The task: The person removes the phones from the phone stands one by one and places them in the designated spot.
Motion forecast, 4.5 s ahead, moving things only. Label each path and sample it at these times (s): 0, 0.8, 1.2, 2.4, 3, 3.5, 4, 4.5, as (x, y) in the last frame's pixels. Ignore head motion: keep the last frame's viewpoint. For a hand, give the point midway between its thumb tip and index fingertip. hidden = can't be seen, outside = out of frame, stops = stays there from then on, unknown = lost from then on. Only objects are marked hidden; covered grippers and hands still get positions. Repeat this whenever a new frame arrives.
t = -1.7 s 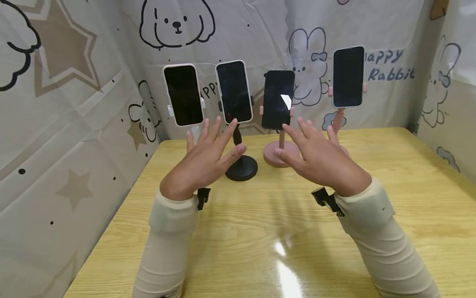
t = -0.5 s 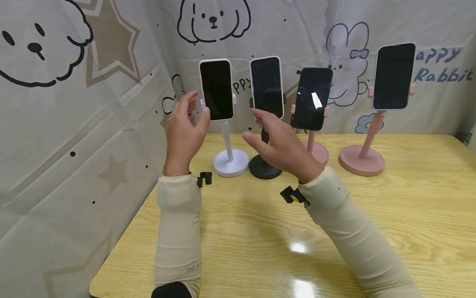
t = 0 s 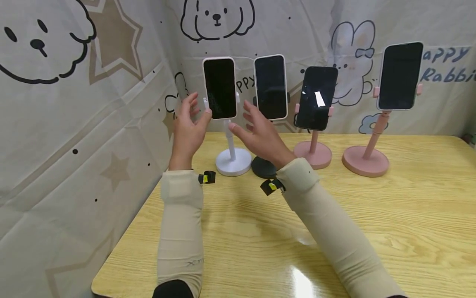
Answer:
phone in pale pink case: (220, 88) (220, 88) (220, 87) (217, 96) (224, 106) (246, 113) (276, 117) (300, 118)
white phone stand: (230, 142) (230, 142) (229, 141) (227, 149) (231, 160) (250, 167) (276, 173) (300, 176)
left hand: (201, 103) (207, 102) (208, 103) (204, 107) (211, 123) (231, 130) (257, 135) (278, 135)
right hand: (232, 115) (228, 105) (228, 105) (228, 113) (235, 120) (254, 127) (281, 134) (304, 135)

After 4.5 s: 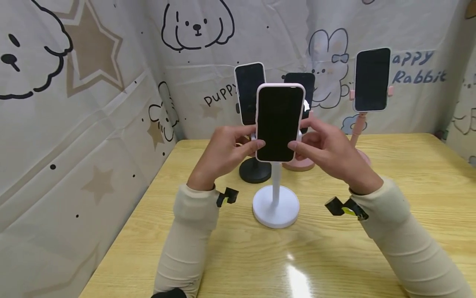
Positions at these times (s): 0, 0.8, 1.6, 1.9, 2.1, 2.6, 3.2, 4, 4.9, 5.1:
phone in pale pink case: (279, 123) (292, 118) stops
white phone stand: (276, 179) (289, 175) stops
left hand: (259, 139) (272, 135) (272, 134) (272, 133) (272, 133) (273, 136) (270, 132) (264, 135) stops
right hand: (284, 139) (298, 134) (299, 131) (299, 131) (299, 130) (300, 129) (300, 129) (279, 112) stops

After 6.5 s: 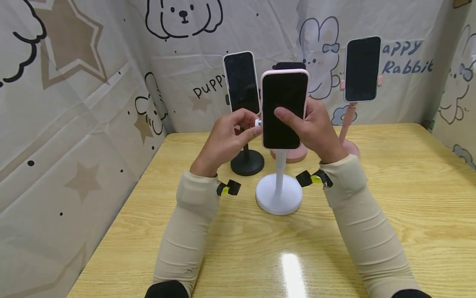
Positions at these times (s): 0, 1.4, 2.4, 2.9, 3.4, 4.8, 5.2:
phone in pale pink case: (284, 109) (284, 109) (287, 111) (287, 111) (286, 109) (292, 106) (304, 102)
left hand: (254, 128) (254, 127) (256, 127) (257, 128) (257, 126) (264, 125) (268, 125)
right hand: (271, 110) (284, 101) (286, 104) (285, 103) (284, 101) (292, 99) (305, 94)

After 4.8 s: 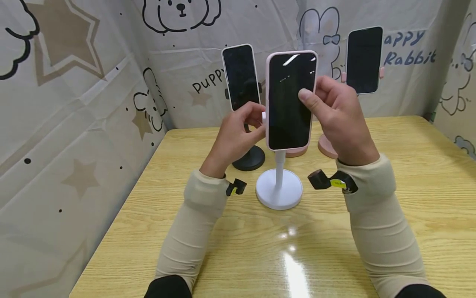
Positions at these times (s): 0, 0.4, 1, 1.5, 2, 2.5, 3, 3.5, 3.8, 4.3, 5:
phone in pale pink case: (291, 101) (303, 97) (307, 99) (315, 100) (325, 100) (335, 109) (355, 125) (360, 140) (362, 146) (368, 160) (369, 169)
white phone stand: (280, 158) (281, 157) (279, 156) (268, 156) (248, 155) (233, 154) (219, 152) (203, 149) (199, 145) (194, 141) (192, 138)
left hand: (263, 120) (267, 120) (264, 119) (250, 119) (230, 120) (213, 120) (197, 119) (181, 115) (176, 110) (170, 105) (168, 103)
right hand: (291, 94) (304, 89) (310, 89) (317, 86) (326, 90) (335, 100) (353, 114) (354, 114) (356, 127) (359, 139) (358, 151)

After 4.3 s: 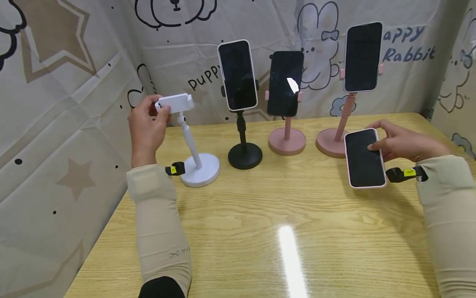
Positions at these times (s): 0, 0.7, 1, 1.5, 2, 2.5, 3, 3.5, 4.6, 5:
phone in pale pink case: (365, 158) (366, 168) (366, 169) (368, 173) (368, 177) (368, 180) stops
right hand: (357, 138) (356, 149) (355, 151) (355, 155) (356, 160) (354, 163) (353, 163) (349, 164) stops

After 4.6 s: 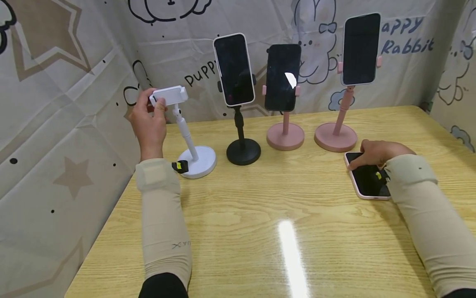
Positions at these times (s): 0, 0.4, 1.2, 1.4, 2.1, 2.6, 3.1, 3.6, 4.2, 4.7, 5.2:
left hand: (159, 96) (159, 96) (158, 95) (158, 95) (159, 94) (159, 94) (158, 95) (142, 92) (147, 85) (164, 84) (179, 85)
right hand: (345, 161) (345, 161) (347, 162) (347, 162) (346, 161) (346, 162) (346, 162) (347, 159) (336, 145) (312, 127) (283, 109)

